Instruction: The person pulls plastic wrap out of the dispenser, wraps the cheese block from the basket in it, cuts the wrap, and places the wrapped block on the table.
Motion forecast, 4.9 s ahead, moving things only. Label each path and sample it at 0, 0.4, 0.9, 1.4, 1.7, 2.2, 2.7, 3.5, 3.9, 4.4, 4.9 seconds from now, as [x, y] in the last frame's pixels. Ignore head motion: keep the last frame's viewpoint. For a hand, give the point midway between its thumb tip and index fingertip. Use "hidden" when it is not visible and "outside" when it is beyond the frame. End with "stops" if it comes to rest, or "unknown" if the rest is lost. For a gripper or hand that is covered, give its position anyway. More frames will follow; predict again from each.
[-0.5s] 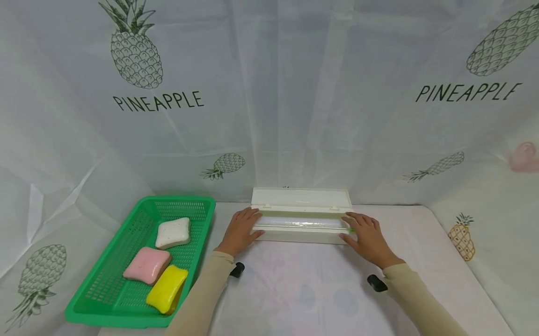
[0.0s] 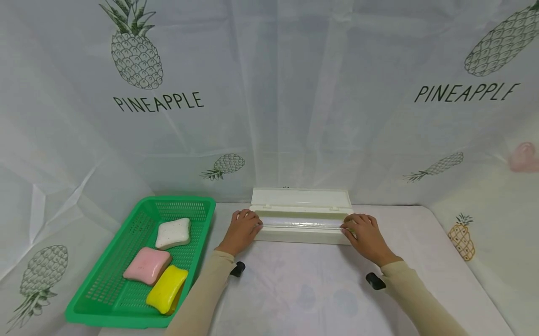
clear plastic wrap sheet: [302, 226] [301, 226] [302, 225] [302, 223] [302, 221] [303, 218] [302, 216] [302, 211] [303, 210] [303, 207] [303, 205]
left hand: [263, 229] [261, 228] [261, 224] [261, 220] [261, 218] [258, 214] [257, 210] [255, 201] [253, 199] [252, 193] [251, 186]
right hand: [346, 233] [347, 232] [347, 228] [349, 224] [351, 222] [353, 218] [355, 214] [358, 206] [360, 202] [361, 197] [364, 192]

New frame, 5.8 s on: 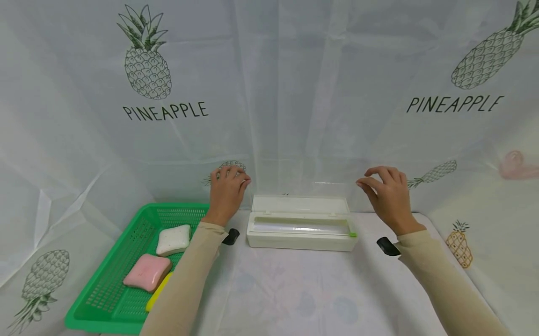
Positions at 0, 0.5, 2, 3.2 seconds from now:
clear plastic wrap sheet: [302, 204] [302, 201] [304, 192] [304, 185]
left hand: [249, 181] [247, 176] [241, 155] [237, 139]
right hand: [364, 184] [365, 177] [373, 155] [381, 138]

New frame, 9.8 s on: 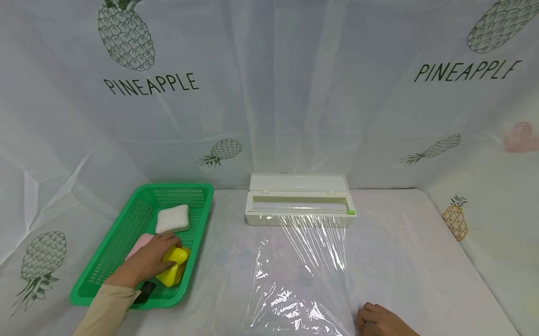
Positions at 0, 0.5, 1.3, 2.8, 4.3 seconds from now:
yellow cheese block: [172, 265] [173, 256] [192, 235] [258, 254] [304, 289]
left hand: [176, 262] [175, 253] [192, 235] [260, 258] [309, 300]

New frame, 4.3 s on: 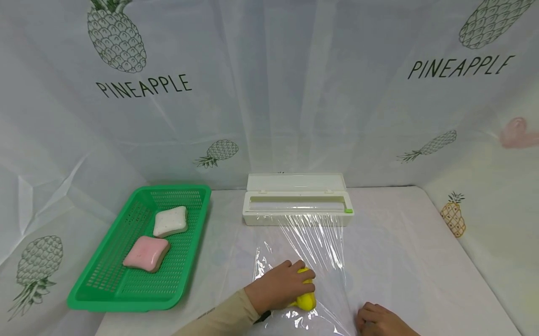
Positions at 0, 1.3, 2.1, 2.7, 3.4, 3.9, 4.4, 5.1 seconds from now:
left hand: [307, 300] [285, 297] outside [251, 334] [250, 307] [254, 288] [255, 292] [288, 301]
right hand: outside outside outside outside [363, 322] [358, 297] [358, 294] [320, 299]

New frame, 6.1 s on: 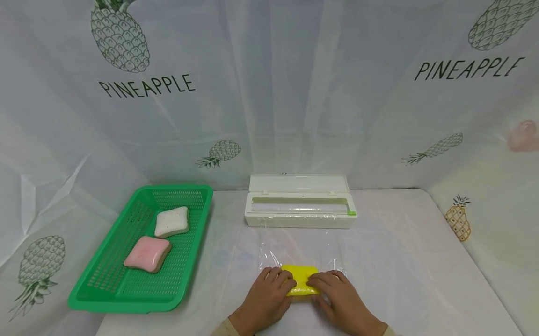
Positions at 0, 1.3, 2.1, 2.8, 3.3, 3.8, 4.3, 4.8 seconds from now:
clear plastic wrap sheet: [301, 259] [301, 247] [301, 242] [301, 240] [301, 238] [301, 237] [302, 238] [307, 238]
yellow cheese block: [300, 280] [298, 258] [298, 251] [298, 246] [298, 243] [299, 242] [300, 243] [303, 243]
left hand: [297, 300] [299, 266] [295, 257] [294, 249] [294, 246] [294, 245] [298, 246] [310, 238]
right hand: [312, 296] [306, 270] [306, 256] [307, 250] [307, 247] [305, 246] [322, 235] [349, 221]

